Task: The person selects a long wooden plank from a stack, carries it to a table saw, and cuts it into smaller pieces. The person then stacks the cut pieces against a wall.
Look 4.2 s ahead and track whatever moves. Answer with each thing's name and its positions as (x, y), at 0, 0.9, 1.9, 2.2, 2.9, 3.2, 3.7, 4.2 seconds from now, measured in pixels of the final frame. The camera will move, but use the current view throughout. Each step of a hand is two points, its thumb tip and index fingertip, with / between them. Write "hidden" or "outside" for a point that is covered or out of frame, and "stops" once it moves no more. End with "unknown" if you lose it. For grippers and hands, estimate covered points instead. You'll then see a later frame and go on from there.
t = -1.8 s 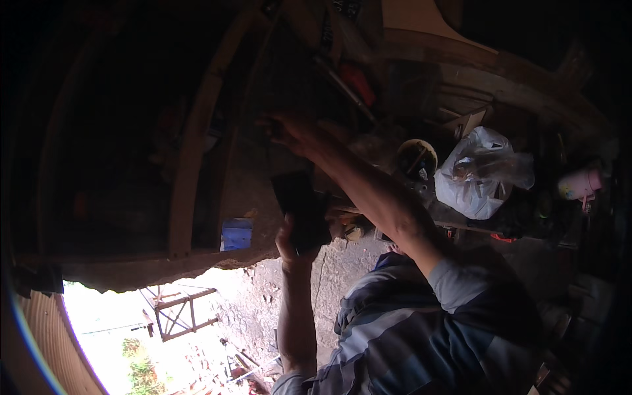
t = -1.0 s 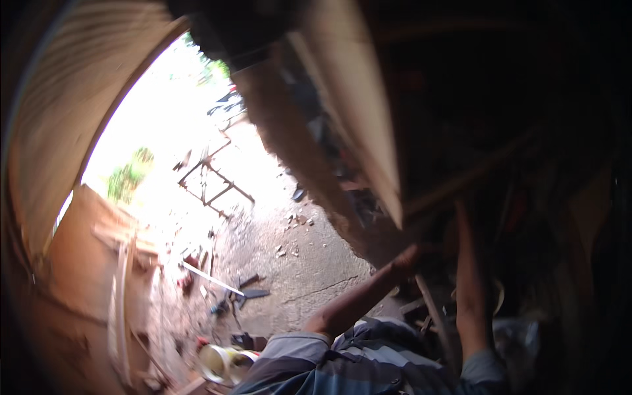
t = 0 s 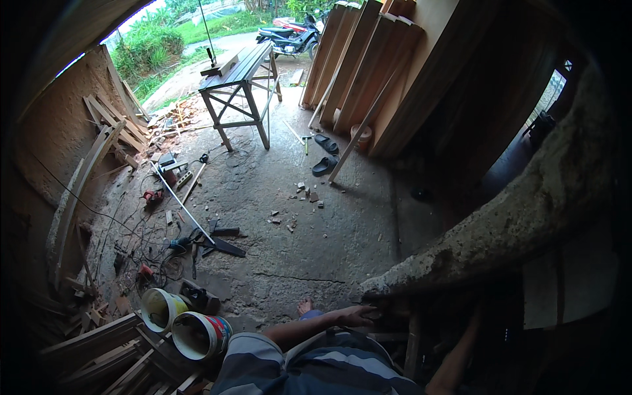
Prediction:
left hand: (371, 325)/(378, 306) (264, 248)/(260, 248) (203, 182)/(205, 184) (206, 150)/(207, 154) (219, 72)/(218, 72) (222, 68)/(217, 69) stops
right hand: (488, 285)/(490, 282) (398, 244)/(401, 246) (282, 157)/(285, 160) (282, 140)/(285, 145) (256, 68)/(257, 71) (237, 56)/(237, 58) (210, 41)/(210, 42) (210, 45)/(209, 45)

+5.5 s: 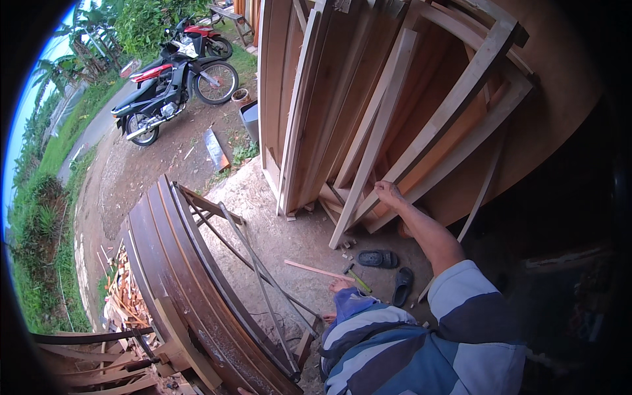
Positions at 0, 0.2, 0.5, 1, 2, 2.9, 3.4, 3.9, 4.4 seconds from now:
wide pale wooden plank: (378, 136) (378, 136) (379, 129) (384, 140) (293, 358) outside (241, 380) (217, 376) (223, 382)
thin wooden batten: hidden hidden hidden hidden hidden hidden (298, 16) (264, 88) outside
left hand: (237, 383)/(220, 387) (255, 377)/(240, 382) (259, 384)/(250, 385) (250, 391)/outside outside outside (235, 391)/(223, 367) outside/(186, 387) outside
right hand: (375, 187)/(376, 185) (378, 140)/(384, 134) (379, 112)/(394, 110) (378, 126)/(382, 131) (380, 297)/(375, 280) (366, 242)/(363, 235) (304, 67)/(304, 67) (234, 101)/(213, 100) (248, 365)/(239, 390)

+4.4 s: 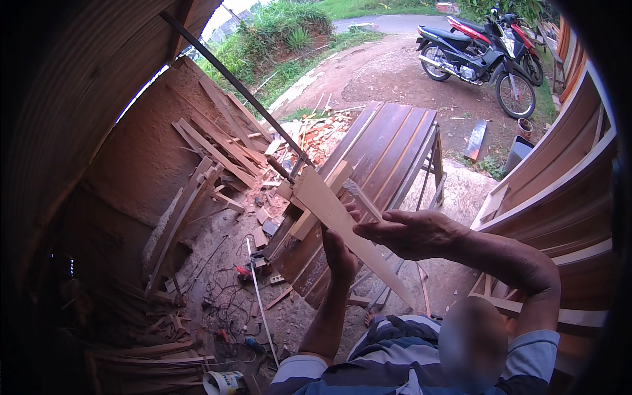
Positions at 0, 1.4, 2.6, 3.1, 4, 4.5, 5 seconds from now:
wide pale wooden plank: (341, 223) (218, 263) (217, 272) (211, 279) (238, 280) (217, 274) (210, 288)
thin wooden batten: (370, 207) (209, 281) (206, 309) (197, 302) (200, 309) (201, 306) (209, 307)
left hand: (325, 231)/(341, 206) (216, 299)/(239, 252) (219, 305)/(246, 271) (220, 316)/(236, 268) (251, 305)/(250, 279) (229, 302)/(226, 267) (190, 290)/(194, 262)
right hand: (395, 225)/(370, 225) (283, 301)/(262, 293) (274, 314)/(259, 309) (270, 314)/(253, 308) (245, 292)/(247, 287) (272, 317)/(260, 293) (292, 321)/(277, 297)

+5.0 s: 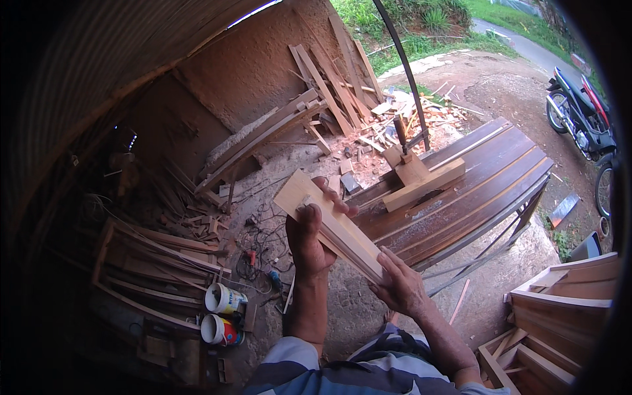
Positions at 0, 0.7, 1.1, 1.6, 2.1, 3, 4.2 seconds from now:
wide pale wooden plank: (331, 219) (349, 247) (352, 244) (360, 232) (445, 263) (378, 228) (187, 256)
thin wooden batten: (348, 245) (366, 232) (372, 232) (385, 224) (601, 268) (547, 334) (423, 320)
left hand: (310, 211)/(320, 182) (327, 199)/(322, 188) (332, 199)/(331, 192) (341, 197)/(341, 186) (406, 187)/(403, 169) (387, 240)/(390, 225) (175, 254)/(179, 250)
right hand: (373, 288)/(381, 257) (385, 270)/(387, 252) (384, 271)/(384, 254) (394, 265)/(395, 250) (584, 270)/(597, 268) (544, 338)/(554, 343) (340, 302)/(345, 301)

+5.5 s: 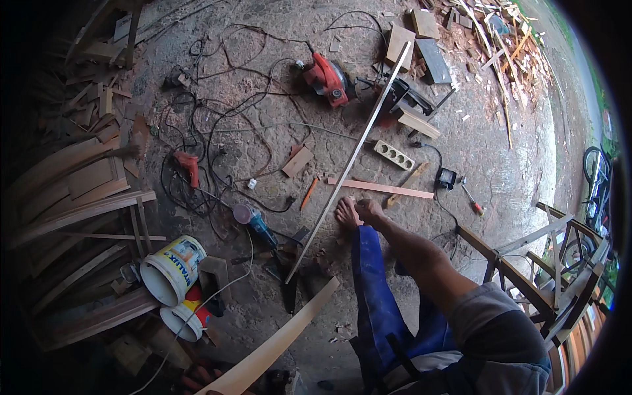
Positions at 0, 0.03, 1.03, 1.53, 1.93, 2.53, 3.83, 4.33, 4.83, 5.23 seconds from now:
wide pale wooden plank: (252, 365) (251, 353) (262, 154) (323, 187) (302, 193) (290, 200) (258, 214) (252, 216) (244, 213) (226, 224)
long thin white wood strip: (352, 161) (352, 161) (442, 132) (422, 77) (462, 87) stops
black power plug with cord: (417, 144) (417, 144) (417, 144) (417, 144) (417, 144) (406, 160) (399, 160) stops
left hand: (215, 389)/(203, 378) (213, 378)/(201, 368) (373, 271)/(367, 273) (376, 282)/(360, 280) (368, 277)/(353, 275) (364, 278)/(356, 279) (351, 284)/(347, 285) (349, 290)/(346, 290) (348, 288)/(344, 288) (338, 295)/(337, 294)
right hand: (355, 207)/(355, 211) (347, 200)/(349, 205) (461, 115)/(457, 123) (477, 96)/(471, 99) (430, 142)/(430, 136) (409, 157)/(408, 154) (398, 159)/(395, 157) stops

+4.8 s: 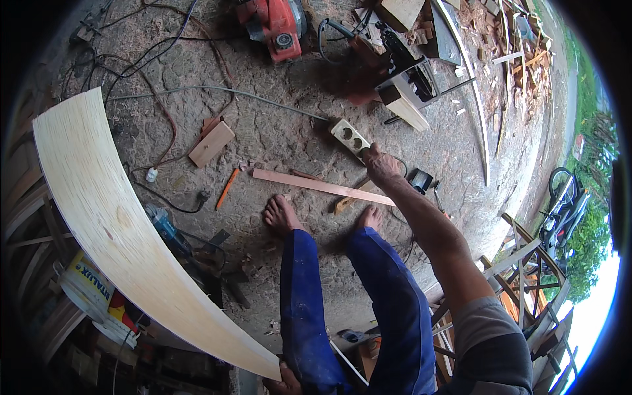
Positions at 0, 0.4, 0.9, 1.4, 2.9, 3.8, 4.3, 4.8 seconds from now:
wide pale wooden plank: (126, 252) (109, 268) (159, 254) hidden hidden outside hidden hidden
black power plug with cord: (365, 154) (366, 154) (378, 150) stops
left hand: (282, 362)/(277, 358) (270, 362)/(269, 357) (277, 393)/(272, 386) unknown
right hand: (369, 162)/(366, 158) (365, 161)/(363, 156) (356, 222)/(365, 195) unknown

